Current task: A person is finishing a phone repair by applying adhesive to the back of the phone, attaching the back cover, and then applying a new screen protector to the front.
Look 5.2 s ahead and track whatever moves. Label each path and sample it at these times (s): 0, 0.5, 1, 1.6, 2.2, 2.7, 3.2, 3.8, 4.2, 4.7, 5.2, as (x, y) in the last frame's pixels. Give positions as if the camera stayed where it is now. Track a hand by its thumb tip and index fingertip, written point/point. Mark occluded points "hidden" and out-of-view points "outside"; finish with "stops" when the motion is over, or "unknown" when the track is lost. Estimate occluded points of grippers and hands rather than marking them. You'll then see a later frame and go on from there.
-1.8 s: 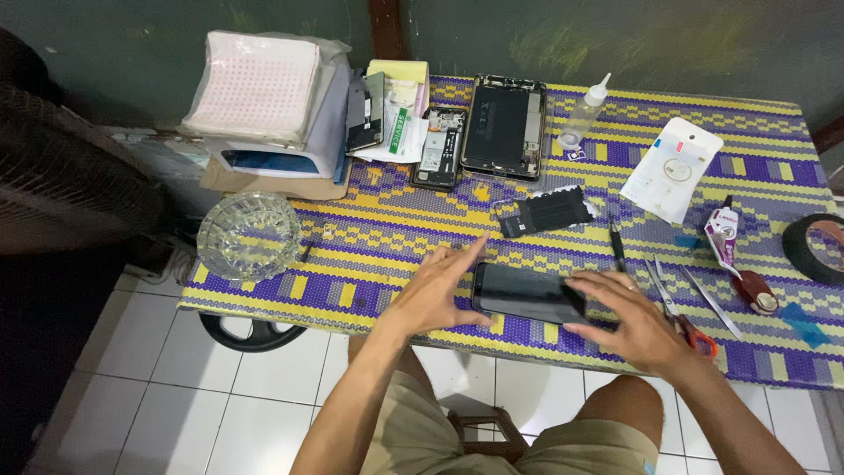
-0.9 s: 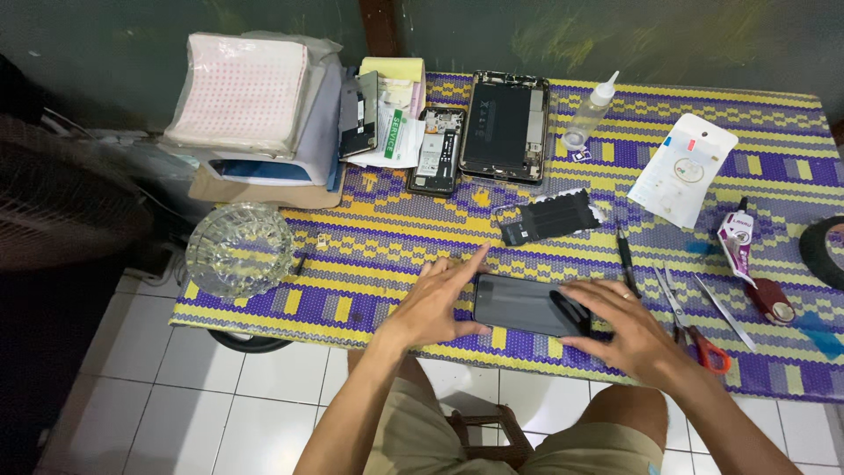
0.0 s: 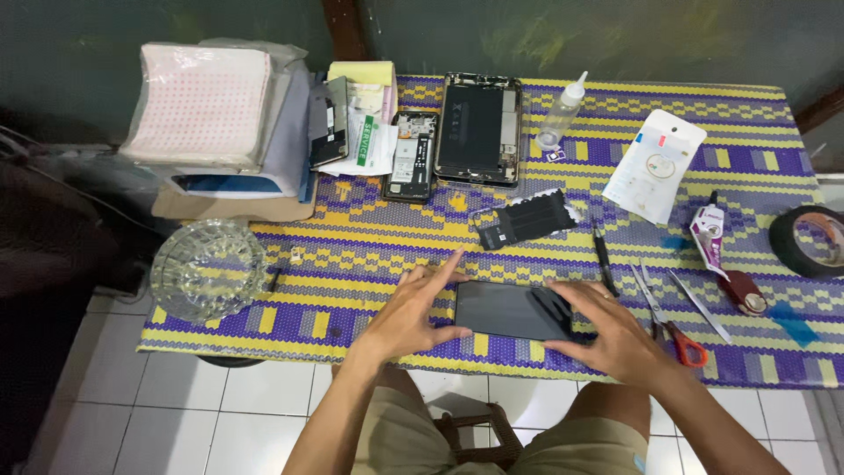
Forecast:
right hand: (550, 345)/(546, 283) (558, 347)/(555, 279) stops

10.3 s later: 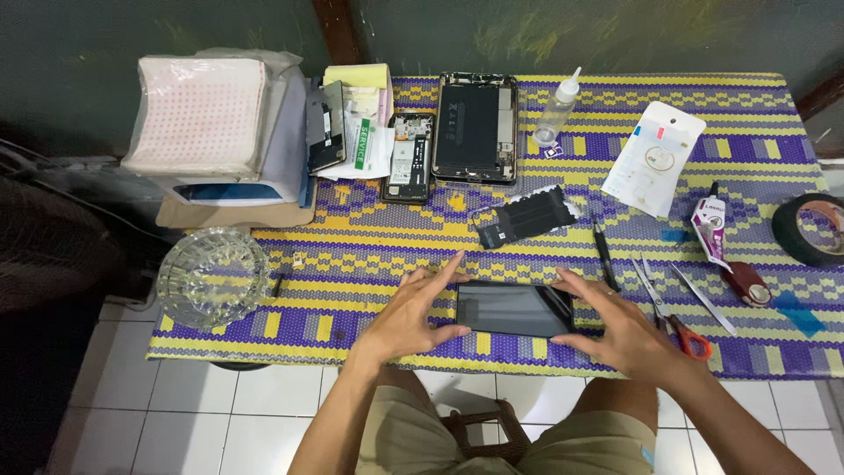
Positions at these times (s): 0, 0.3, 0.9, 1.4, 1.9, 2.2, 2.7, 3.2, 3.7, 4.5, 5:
left hand: (466, 338)/(466, 259) (466, 338)/(466, 260) (467, 339)/(465, 259) (468, 337)/(468, 257) (467, 341)/(467, 260) (468, 337)/(467, 259) (468, 340)/(467, 262) (473, 338)/(483, 286) (474, 340)/(479, 322) stops

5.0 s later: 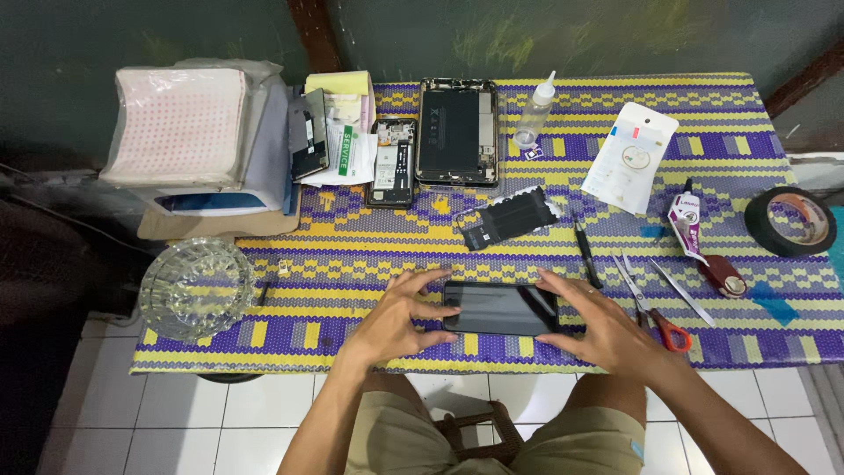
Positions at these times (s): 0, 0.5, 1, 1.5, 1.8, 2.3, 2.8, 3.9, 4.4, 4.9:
left hand: (458, 348)/(464, 323) (458, 350)/(463, 332) (454, 345)/(459, 335) (460, 347)/(463, 335) (461, 349)/(466, 335) (466, 350)/(471, 336) (474, 354)/(478, 340) (485, 356)/(490, 340) (489, 356)/(495, 340) (492, 358)/(499, 342)

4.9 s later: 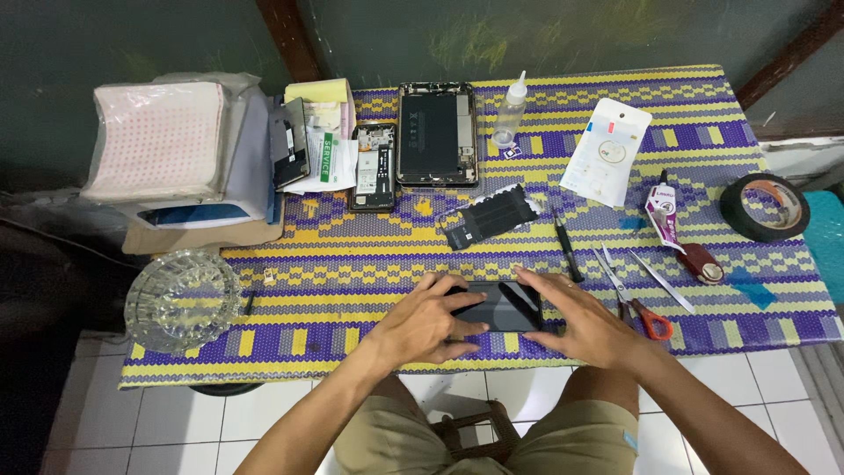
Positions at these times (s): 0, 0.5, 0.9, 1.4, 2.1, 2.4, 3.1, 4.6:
left hand: (478, 356)/(484, 340) (486, 358)/(490, 340) (491, 357)/(495, 337) (499, 357)/(499, 335) (516, 363)/(509, 328) (523, 361)/(512, 324) (536, 357)/(519, 312) (557, 352)/(523, 297)
right hand: (530, 340)/(517, 274) (530, 343)/(513, 275) (536, 345)/(519, 274) (535, 347)/(523, 271) (537, 352)/(523, 270) (539, 352)/(527, 267) (535, 351)/(536, 256) (538, 345)/(542, 253)

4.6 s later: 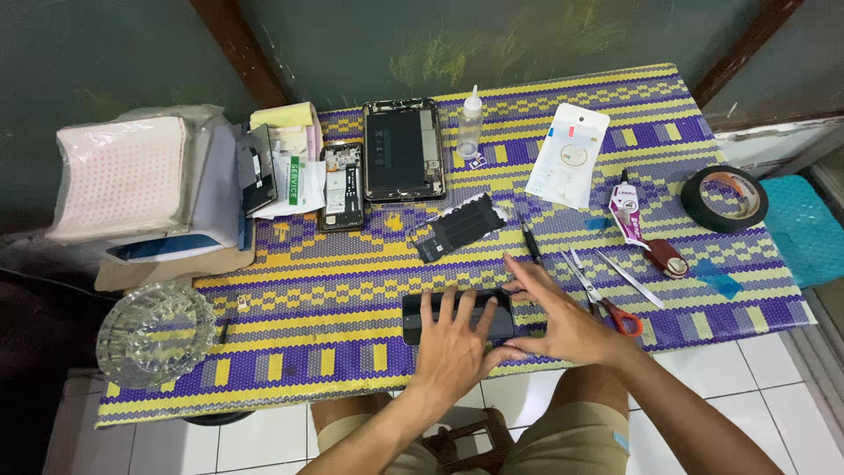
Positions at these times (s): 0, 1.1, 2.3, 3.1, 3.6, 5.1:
left hand: (524, 360)/(491, 306) (500, 352)/(477, 298) (489, 354)/(479, 302) stops
right hand: (507, 353)/(505, 262) (505, 347)/(501, 292) (505, 319)/(501, 311) (504, 323)/(511, 284) (504, 314)/(500, 296) (492, 314)/(494, 303)

